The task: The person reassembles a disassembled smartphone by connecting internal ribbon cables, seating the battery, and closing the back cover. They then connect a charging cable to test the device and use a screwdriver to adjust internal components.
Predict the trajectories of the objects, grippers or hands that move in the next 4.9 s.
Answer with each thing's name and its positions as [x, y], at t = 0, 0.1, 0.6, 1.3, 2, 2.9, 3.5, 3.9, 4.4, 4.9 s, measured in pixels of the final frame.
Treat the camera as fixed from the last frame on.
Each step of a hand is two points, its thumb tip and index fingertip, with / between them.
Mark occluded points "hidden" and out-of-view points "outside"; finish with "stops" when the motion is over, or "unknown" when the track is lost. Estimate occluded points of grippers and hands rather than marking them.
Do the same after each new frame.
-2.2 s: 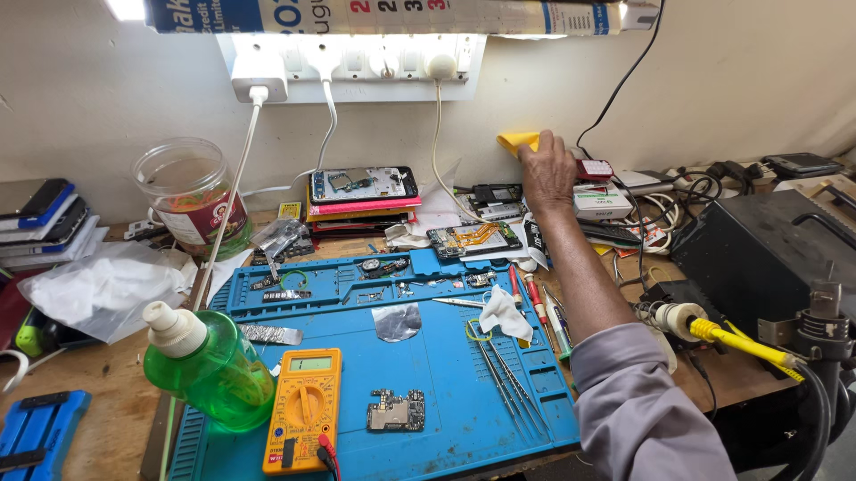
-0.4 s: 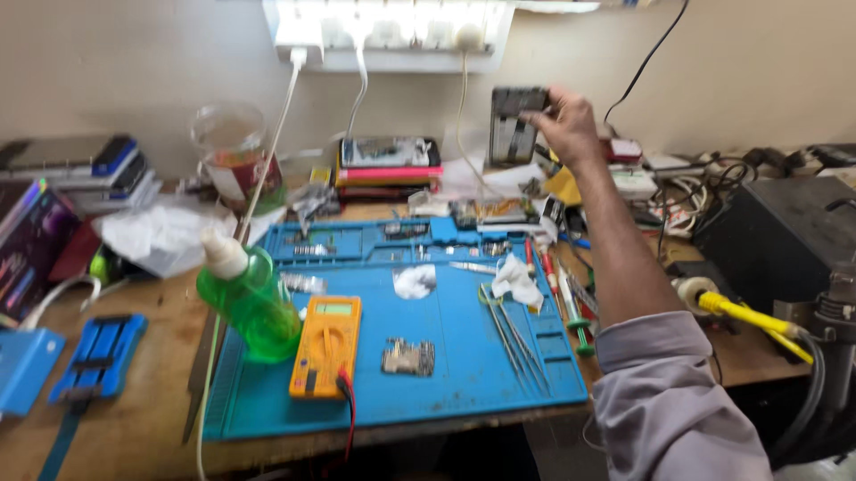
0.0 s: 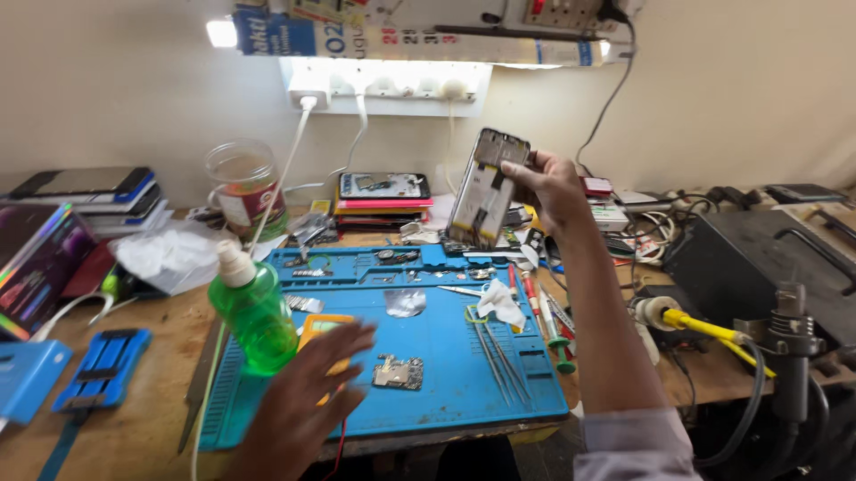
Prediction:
opened smartphone with exposed battery: [487, 187] [448, 241] [360, 365] [367, 352] [424, 359] [434, 361] [432, 363] [432, 368] [430, 389] [424, 384]
phone motherboard: [397, 373] [397, 373] [397, 373] [436, 328] [485, 288] [434, 315] [429, 322] [433, 324] [426, 341] [417, 340]
left hand: [365, 384]/[358, 324] [373, 372]/[365, 320] [348, 402]/[354, 368] [348, 369]/[363, 345] [426, 412]/[414, 354] [427, 395]/[425, 361] [426, 400]/[420, 355] [426, 401]/[417, 355] [406, 355]/[421, 354] [400, 343]/[415, 342]
right hand: [501, 168]/[500, 163] [464, 210]/[458, 203] [431, 309]/[430, 290] [456, 329]/[454, 303] [502, 303]/[507, 280] [465, 315]/[458, 295] [455, 325]/[449, 304] [452, 328]/[448, 299] [446, 338]/[437, 321] [437, 338]/[431, 313]

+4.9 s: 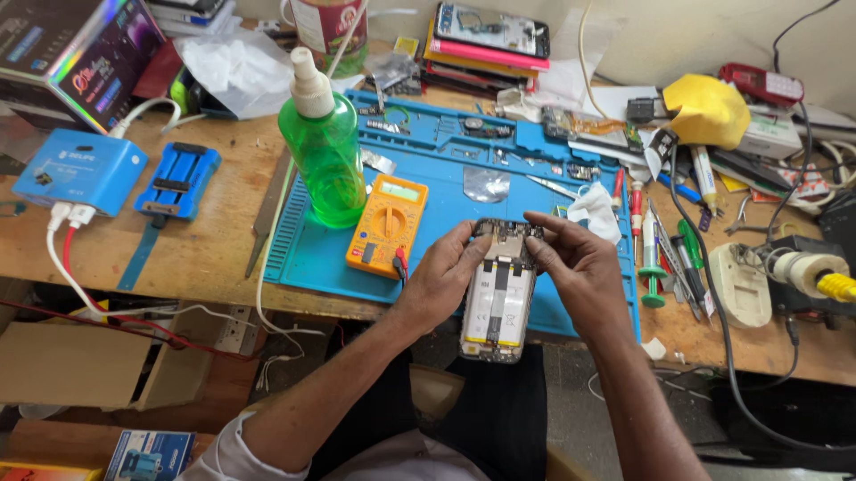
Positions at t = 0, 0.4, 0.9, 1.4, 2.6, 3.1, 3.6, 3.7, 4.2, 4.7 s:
phone motherboard: [507, 242] [504, 247] [504, 248] [500, 235] [497, 237] [500, 238] [502, 238] [502, 240] [494, 245] [494, 229]
left hand: [488, 240]/[501, 243] [484, 241]/[502, 243] [481, 240]/[498, 236] [477, 237]/[493, 229] [482, 236]/[495, 227] [482, 235]/[496, 230] [483, 237]/[498, 234] [489, 245]/[496, 233] [489, 259]/[492, 233] [481, 235]/[489, 219]
right hand: [529, 246]/[528, 217] [532, 246]/[536, 222] [533, 242]/[537, 222] [527, 230]/[535, 211] [522, 241]/[526, 209] [502, 254]/[515, 210] [503, 257]/[514, 212] [503, 256]/[516, 211] [497, 258]/[515, 204] [529, 267]/[531, 245]

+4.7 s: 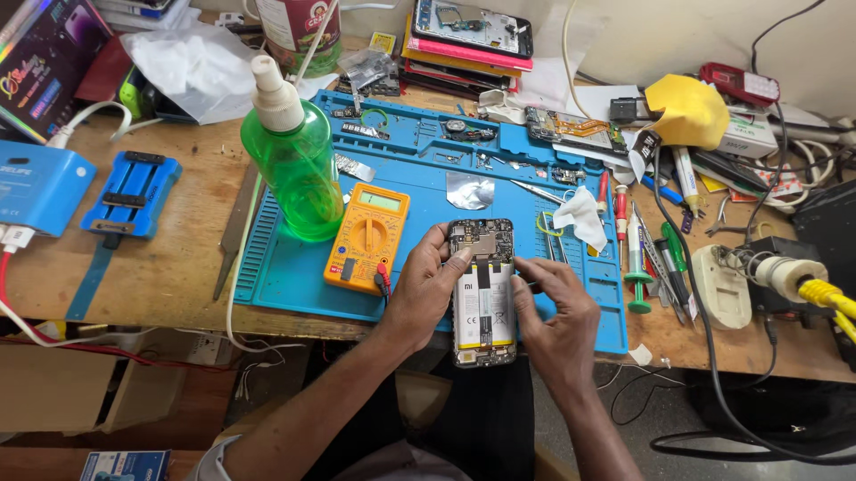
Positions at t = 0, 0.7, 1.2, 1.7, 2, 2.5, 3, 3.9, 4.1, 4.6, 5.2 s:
opened smartphone with exposed battery: [483, 293] [478, 292] [479, 292] [480, 300] [481, 298] [485, 296] [491, 299] [468, 283] stops
phone motherboard: [480, 242] [476, 241] [477, 241] [478, 246] [479, 247] [484, 244] [492, 249] [464, 234] stops
blue compartment lid of repair mat: [523, 143] [523, 143] [523, 143] [523, 143] [508, 143] [514, 113] [509, 108] stops
left hand: [467, 249]/[475, 230] [462, 250]/[472, 231] [462, 251]/[472, 234] [465, 257]/[474, 236] [465, 256]/[476, 234] [468, 254]/[477, 231] [477, 259]/[482, 232] [449, 242]/[456, 220] stops
right hand: [517, 280]/[518, 258] [491, 294]/[497, 259] [490, 293]/[495, 258] [543, 203]/[540, 195] [506, 159]/[510, 146] [515, 145]/[520, 139] [533, 117]/[536, 119] [516, 247]/[524, 234] [504, 242]/[505, 222] [493, 250]/[490, 236] [505, 265]/[504, 253]

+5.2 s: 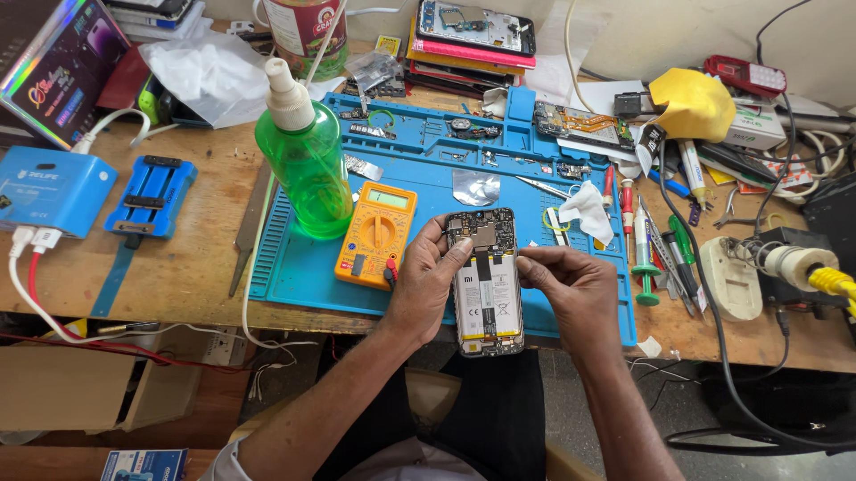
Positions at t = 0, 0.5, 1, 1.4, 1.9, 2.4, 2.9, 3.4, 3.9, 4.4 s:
left hand: [468, 242]/[473, 222] [471, 241]/[476, 222] [485, 243]/[473, 221] [484, 242]/[474, 221] [485, 243]/[475, 224] [486, 245]/[475, 224] [494, 251]/[472, 223] stops
right hand: [522, 265]/[520, 252] [523, 260]/[523, 247] [507, 267]/[509, 249] [506, 266]/[506, 250] [514, 250]/[510, 243] [511, 251]/[509, 245] stops

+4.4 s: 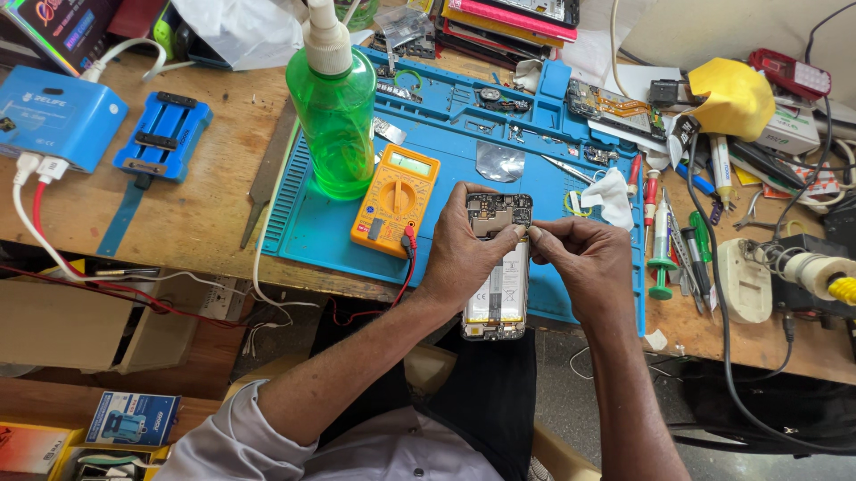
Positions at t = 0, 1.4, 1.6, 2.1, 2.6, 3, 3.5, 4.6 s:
opened smartphone with exposed battery: [498, 267] [503, 263] [515, 279] [526, 255] [498, 178] [510, 183] [521, 194] [533, 211]
small SIM tray with red card: hidden [573, 241] [573, 241] [564, 236] [557, 233] [555, 233] [549, 270] [538, 282]
left hand: [522, 227]/[499, 201] [499, 205]/[499, 196] [506, 225]/[505, 205] [484, 253]/[500, 226] [476, 214]/[470, 171] [511, 236]/[493, 178] [522, 241]/[506, 188] [535, 251]/[515, 196]
right hand: [533, 235]/[532, 226] [519, 274]/[520, 261] [525, 299]/[529, 277] [583, 258]/[573, 238] [562, 245]/[574, 235] [570, 245]/[576, 237] [583, 284]/[574, 271] [560, 283]/[543, 268]

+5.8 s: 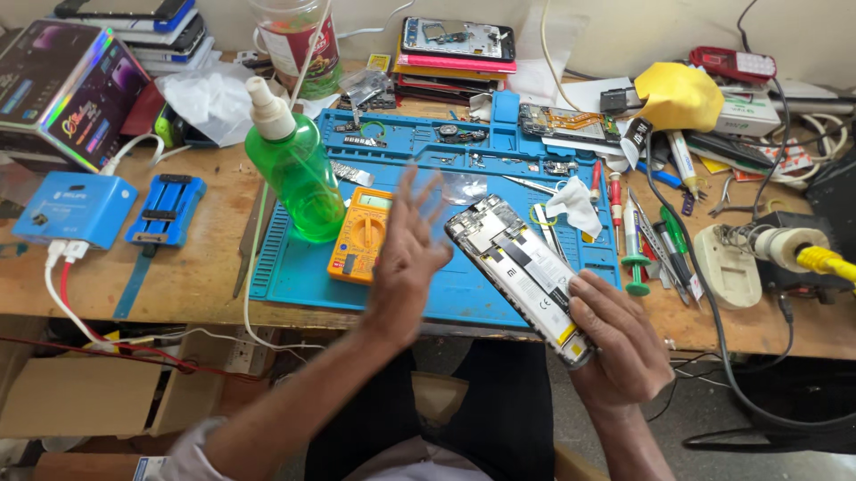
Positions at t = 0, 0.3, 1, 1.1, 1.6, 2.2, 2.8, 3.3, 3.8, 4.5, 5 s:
opened smartphone with exposed battery: [524, 278] [489, 277] [489, 287] [488, 292] [479, 266] [511, 286] [495, 280] [487, 270] [487, 269] [493, 267] [486, 271]
phone motherboard: [483, 226] [465, 229] [482, 241] [481, 245] [461, 223] hidden hidden hidden hidden hidden hidden
left hand: [457, 253]/[445, 177] [475, 258]/[483, 240] [481, 271]/[489, 246] [477, 264]/[490, 248] [440, 232]/[471, 230] [477, 285]/[483, 266] [479, 280]/[477, 264] [488, 273]/[482, 257] stops
right hand: [560, 304]/[569, 299] [545, 326]/[523, 298] [500, 254]/[505, 238] [500, 257]/[505, 241] [472, 319]/[498, 245] [546, 319]/[512, 284] [509, 276]/[508, 269] [522, 268]/[518, 261] [526, 277]/[519, 273] [529, 268]/[522, 268] [520, 268]/[513, 265]

